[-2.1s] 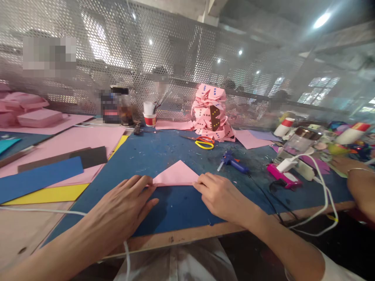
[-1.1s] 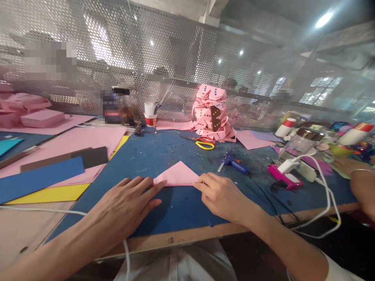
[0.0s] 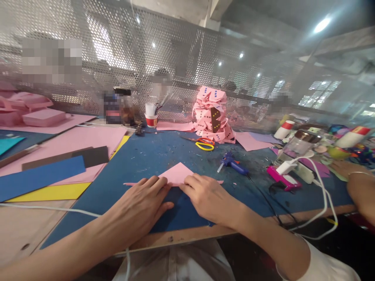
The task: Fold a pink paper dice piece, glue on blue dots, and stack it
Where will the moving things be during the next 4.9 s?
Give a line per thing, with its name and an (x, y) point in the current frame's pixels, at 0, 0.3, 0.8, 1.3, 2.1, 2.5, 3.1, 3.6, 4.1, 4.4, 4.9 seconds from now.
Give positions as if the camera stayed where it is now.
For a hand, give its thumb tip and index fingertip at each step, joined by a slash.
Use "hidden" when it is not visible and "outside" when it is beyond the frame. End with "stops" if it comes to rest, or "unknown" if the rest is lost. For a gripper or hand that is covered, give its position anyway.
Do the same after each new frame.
left hand: (171, 200)/(172, 190) (173, 201)/(175, 188) (171, 202)/(176, 186) (171, 201)/(175, 186) (167, 201)/(170, 188) (164, 200)/(169, 187) (160, 201)/(165, 188) (158, 198)/(162, 189) (141, 198)/(146, 193) (143, 195)/(145, 189) (143, 187)/(144, 183)
right hand: (189, 193)/(180, 190) (188, 190)/(178, 187) (191, 191)/(179, 187) (195, 192)/(179, 187) (205, 192)/(191, 187) (213, 190)/(200, 186) (219, 189)/(206, 184) (219, 188)/(206, 184) (220, 189)/(206, 184) (215, 186)/(208, 185) (211, 182)/(211, 185)

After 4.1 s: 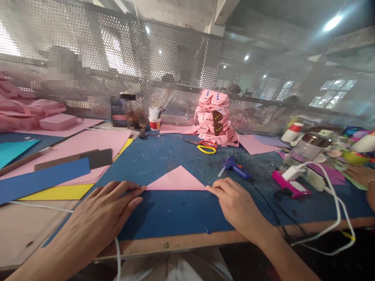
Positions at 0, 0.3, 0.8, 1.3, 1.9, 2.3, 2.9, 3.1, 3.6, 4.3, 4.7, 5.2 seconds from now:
folded pink paper: (179, 180) (179, 181) (178, 181) (170, 155) (181, 175) (177, 185) (178, 175) (177, 176) (175, 182) (169, 179) (168, 174) (168, 182)
left hand: (140, 200)/(146, 195) (142, 198)/(146, 191) (142, 189)/(144, 185) (174, 169)/(179, 173) (176, 175)/(167, 181) (173, 178)/(164, 185) (169, 169)/(165, 174) (168, 169)/(165, 174) (168, 172)/(166, 175) (164, 169)/(162, 174) (165, 167)/(162, 172) (165, 176)/(166, 178)
right hand: (221, 194)/(207, 188) (216, 191)/(208, 190) (211, 186)/(211, 190) (198, 179)/(200, 182) (190, 145)/(192, 145) (185, 156)/(188, 161) (194, 147)/(195, 154) (203, 142)/(206, 136) (184, 167)/(188, 170) (186, 177)/(175, 176) (183, 185)/(172, 179) (174, 194)/(177, 191)

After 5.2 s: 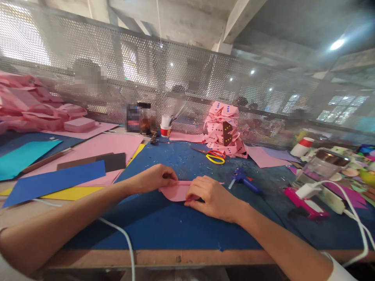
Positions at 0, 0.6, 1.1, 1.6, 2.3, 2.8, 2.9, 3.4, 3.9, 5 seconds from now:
left hand: (177, 184)/(177, 186) (176, 184)/(178, 186) (175, 183)/(178, 187) (179, 186)/(181, 189) (183, 195)/(179, 192) (178, 191)/(179, 192) (178, 193)/(178, 193) (176, 205)/(181, 197) (173, 210)/(184, 199) (173, 211)/(183, 201)
right hand: (186, 204)/(188, 200) (186, 200)/(187, 202) (185, 199)/(189, 198) (184, 200)/(188, 197) (186, 197)/(187, 194) (191, 211)/(185, 206) (192, 209)/(185, 206) stops

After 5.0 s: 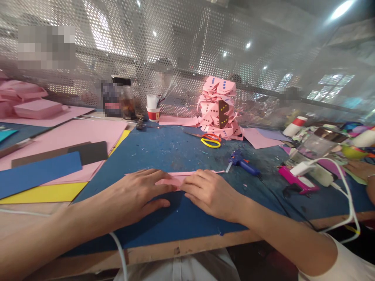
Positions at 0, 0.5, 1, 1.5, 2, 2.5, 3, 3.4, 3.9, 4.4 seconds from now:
left hand: (167, 202)/(178, 190) (168, 198)/(176, 192) (170, 184)/(174, 189) (172, 185)/(174, 187) (167, 187)/(174, 187) (164, 188)/(175, 187) (158, 190)/(174, 188) (155, 190)/(174, 188) stops
right hand: (188, 195)/(182, 189) (187, 196)/(181, 192) (186, 196)/(181, 194) (185, 196)/(180, 194) (186, 197)/(183, 194) (188, 197)/(188, 196) (189, 197)/(190, 198) stops

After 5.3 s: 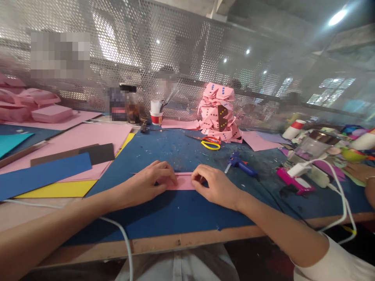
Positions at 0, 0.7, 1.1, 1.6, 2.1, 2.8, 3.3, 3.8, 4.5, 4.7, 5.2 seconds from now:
left hand: (162, 184)/(177, 186) (178, 184)/(176, 183) (177, 185)/(175, 183) (170, 184)/(175, 184) (167, 186)/(175, 186) (167, 186)/(173, 187) (164, 185)/(174, 186) (168, 173)/(174, 172) (167, 172)/(171, 172) (167, 172)/(170, 175) (165, 171)/(168, 173)
right hand: (195, 181)/(194, 183) (188, 185)/(190, 184) (188, 185)/(189, 184) (193, 185)/(190, 185) (197, 185)/(191, 186) (200, 185)/(192, 186) (195, 174)/(192, 175) (194, 173)/(193, 174) (194, 173)/(193, 173) stops

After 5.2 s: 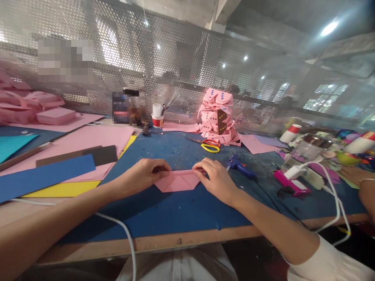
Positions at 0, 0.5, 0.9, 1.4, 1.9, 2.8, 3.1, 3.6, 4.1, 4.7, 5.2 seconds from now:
folded pink paper: (178, 180) (177, 180) (177, 179) (176, 180) (177, 180) (178, 169) (178, 164) (175, 160) stops
left hand: (167, 172)/(169, 175) (166, 171)/(169, 174) (165, 171)/(168, 173) (166, 172)/(167, 175) (165, 172)/(166, 175) (168, 167)/(165, 171) (170, 164)/(166, 168) (171, 167)/(168, 167) (173, 171)/(171, 168) (174, 172)/(170, 171) (172, 169)/(172, 169)
right hand: (196, 172)/(194, 172) (197, 170)/(195, 171) (199, 168)/(197, 169) (199, 168)/(198, 169) (200, 166)/(198, 168) (208, 160)/(203, 154) (204, 163)/(200, 159) (194, 172)/(190, 169) (173, 187)/(168, 181) (175, 188)/(171, 184) (185, 180)/(176, 178)

